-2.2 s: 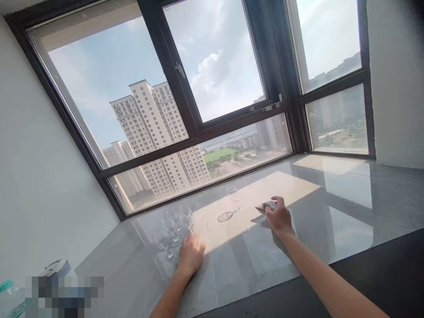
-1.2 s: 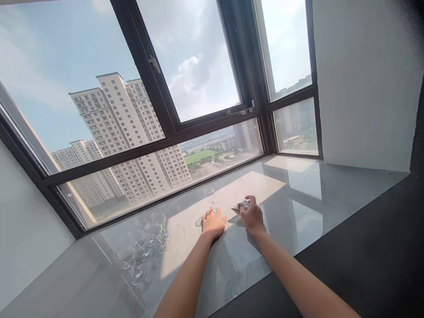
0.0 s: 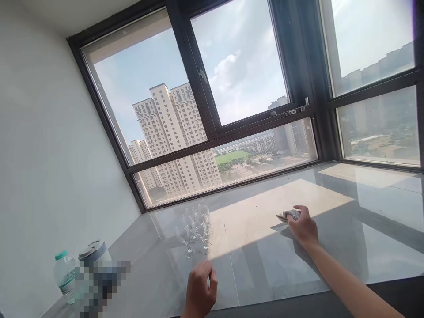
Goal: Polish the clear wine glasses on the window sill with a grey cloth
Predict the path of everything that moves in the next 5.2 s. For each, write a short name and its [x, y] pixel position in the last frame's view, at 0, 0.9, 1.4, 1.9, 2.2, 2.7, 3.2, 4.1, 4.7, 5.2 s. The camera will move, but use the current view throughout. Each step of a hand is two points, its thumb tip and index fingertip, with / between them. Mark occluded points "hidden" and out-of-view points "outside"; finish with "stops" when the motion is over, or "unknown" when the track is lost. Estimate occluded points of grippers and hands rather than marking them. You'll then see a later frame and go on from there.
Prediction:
grey cloth: [290, 216] [290, 216] [288, 215] [279, 213] [243, 207] [243, 212] [239, 211] [251, 208] [259, 205] [263, 201]
clear wine glass: [203, 235] [203, 235] [201, 235] [203, 232] [204, 234] [230, 217] [235, 214] [241, 214] [233, 215] [248, 209]
left hand: [213, 267]/[216, 279] [213, 265]/[211, 277] [206, 249]/[201, 245] [206, 243]/[203, 242] [208, 243]/[207, 247] [226, 229]/[228, 236] [228, 221]/[231, 225] [236, 222]/[238, 227] [238, 223]/[239, 230] [252, 220]/[253, 223]
right hand: [290, 213]/[294, 207] [289, 215]/[292, 207] [288, 213]/[292, 207] [281, 213]/[281, 205] [246, 209]/[245, 200] [246, 211]/[245, 202] [241, 212]/[241, 199] [253, 205]/[255, 198] [260, 202]/[268, 198] [264, 199]/[270, 193]

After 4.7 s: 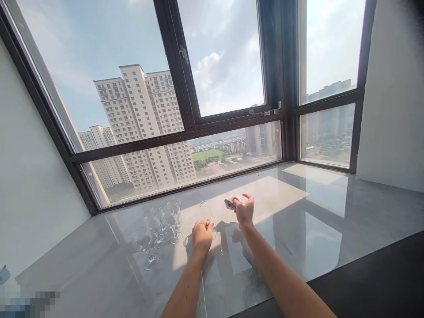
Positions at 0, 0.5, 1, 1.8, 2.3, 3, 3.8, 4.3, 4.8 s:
grey cloth: [233, 203] [238, 199] [227, 203] [217, 222] [219, 220] [220, 217] [211, 217] [215, 215] [219, 212]
clear wine glass: [206, 215] [222, 207] [225, 203] [231, 195] stops
clear wine glass: [172, 224] [172, 224] [172, 224] [172, 224] [170, 223] [178, 219] [203, 222] [205, 221] [211, 222]
left hand: [210, 223]/[211, 230] [225, 219]/[225, 222] unknown
right hand: [234, 199]/[242, 195] [239, 197]/[245, 190] [229, 205]/[232, 192] [223, 223]/[218, 213] [224, 218]/[222, 211] [226, 215]/[224, 209] [211, 221]/[209, 206] [219, 212]/[219, 200] [220, 210]/[222, 200]

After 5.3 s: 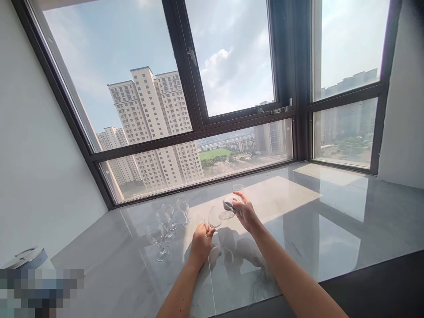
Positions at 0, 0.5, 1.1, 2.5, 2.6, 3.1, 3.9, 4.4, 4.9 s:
grey cloth: [231, 203] [252, 191] [252, 191] [223, 220] [223, 220] [227, 218] [217, 224] [229, 213] [229, 215]
clear wine glass: [216, 218] [233, 210] [239, 202] [243, 203] stops
clear wine glass: [158, 240] [158, 240] [158, 240] [158, 240] [149, 244] [161, 234] [211, 219] [217, 223] [212, 216]
left hand: [212, 227]/[210, 236] [238, 223]/[239, 225] [242, 216]/[242, 209] [156, 246]/[137, 240] [159, 245]/[145, 238] [169, 245]/[168, 237] [204, 226]/[209, 224] [204, 229]/[211, 225] [204, 225]/[207, 227]
right hand: [234, 201]/[234, 192] [252, 192]/[261, 186] [253, 191]/[262, 186] [227, 219]/[223, 208] [227, 218]/[224, 209] [231, 218]/[229, 211] [221, 226]/[219, 212] [230, 213]/[232, 203] [229, 213]/[232, 204]

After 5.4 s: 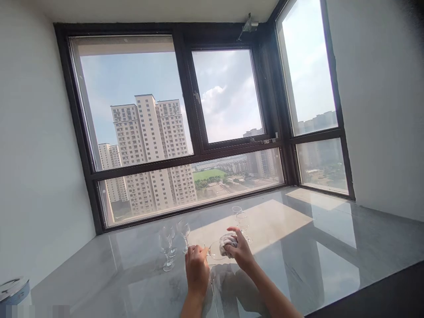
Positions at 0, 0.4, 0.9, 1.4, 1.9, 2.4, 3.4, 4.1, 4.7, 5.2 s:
grey cloth: [228, 243] [271, 232] [273, 234] [273, 234] [274, 235] [276, 234] [254, 249] [214, 259] [221, 260] [263, 236]
clear wine glass: [217, 249] [217, 242] [224, 248] [246, 241] [249, 238] [253, 243] stops
clear wine glass: [166, 249] [166, 249] [166, 249] [166, 249] [166, 249] [166, 249] [172, 241] [204, 257] [208, 259] [206, 250]
left hand: [202, 256]/[210, 252] [214, 256]/[217, 262] [232, 267]/[232, 267] [249, 258]/[248, 246] [240, 242]/[241, 242] [161, 257]/[146, 251] [171, 253]/[170, 250] [194, 259]/[203, 253] [195, 261]/[204, 254] [205, 260]/[207, 264]
right hand: [227, 246]/[227, 233] [270, 233]/[273, 224] [274, 234]/[276, 224] [275, 233]/[277, 224] [276, 234]/[277, 225] [277, 234]/[279, 225] [252, 249]/[256, 240] [221, 266]/[215, 253] [224, 263]/[222, 247] [260, 235]/[270, 228]

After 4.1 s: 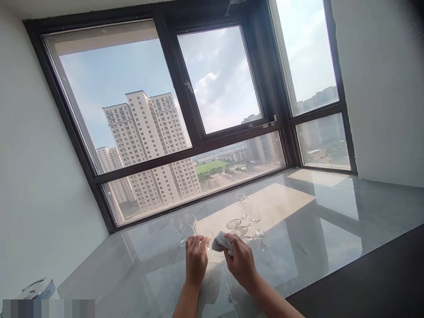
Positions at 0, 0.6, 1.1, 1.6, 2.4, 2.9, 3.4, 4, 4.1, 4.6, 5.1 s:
grey cloth: [222, 243] [228, 243] [267, 217] [276, 214] [274, 212] [276, 213] [278, 214] [278, 214] [279, 213] [272, 234] [262, 223]
clear wine glass: [212, 242] [216, 243] [212, 236] [208, 236] [227, 206] stops
clear wine glass: [192, 224] [192, 224] [192, 224] [192, 224] [192, 224] [192, 224] [192, 224] [249, 236] [260, 244] [257, 237] [255, 238]
left hand: [203, 245]/[211, 239] [204, 247]/[212, 240] [213, 245]/[216, 248] [216, 244]/[217, 250] [232, 219]/[231, 219] [206, 222]/[202, 218] [196, 228]/[187, 225] [241, 234]/[243, 235] [250, 241]/[253, 241] [241, 238]/[244, 239] [245, 242]/[248, 243]
right hand: [229, 248]/[222, 238] [231, 246]/[228, 232] [264, 216]/[273, 209] [278, 214]/[280, 205] [277, 213]/[278, 205] [278, 214]/[280, 206] [279, 214]/[282, 207] [281, 213]/[283, 206] [282, 214]/[285, 206] [270, 234]/[274, 224] [266, 224]/[260, 211]

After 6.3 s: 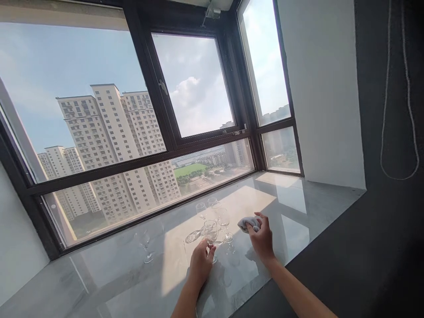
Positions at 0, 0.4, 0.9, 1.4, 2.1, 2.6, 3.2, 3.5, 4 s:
grey cloth: [249, 223] [245, 226] [245, 226] [245, 227] [245, 227] [245, 227] [243, 234] [230, 252] [239, 234]
clear wine glass: [211, 237] [206, 233] [206, 221] stops
clear wine glass: [145, 246] [145, 246] [145, 246] [145, 246] [143, 244] [161, 231] [227, 240] [224, 246] [226, 249]
left hand: [213, 246]/[213, 248] [212, 247]/[211, 249] [213, 233]/[210, 234] [208, 233]/[206, 230] [151, 247]/[137, 245] [160, 242]/[162, 238] [216, 250]/[221, 244] [213, 251]/[220, 246] [215, 251]/[222, 249]
right hand: [248, 220]/[254, 213] [246, 223]/[251, 214] [245, 224]/[250, 214] [246, 224]/[250, 215] [246, 225]/[250, 215] [245, 225]/[250, 215] [242, 231]/[247, 221] [230, 254]/[231, 239] [240, 234]/[241, 221]

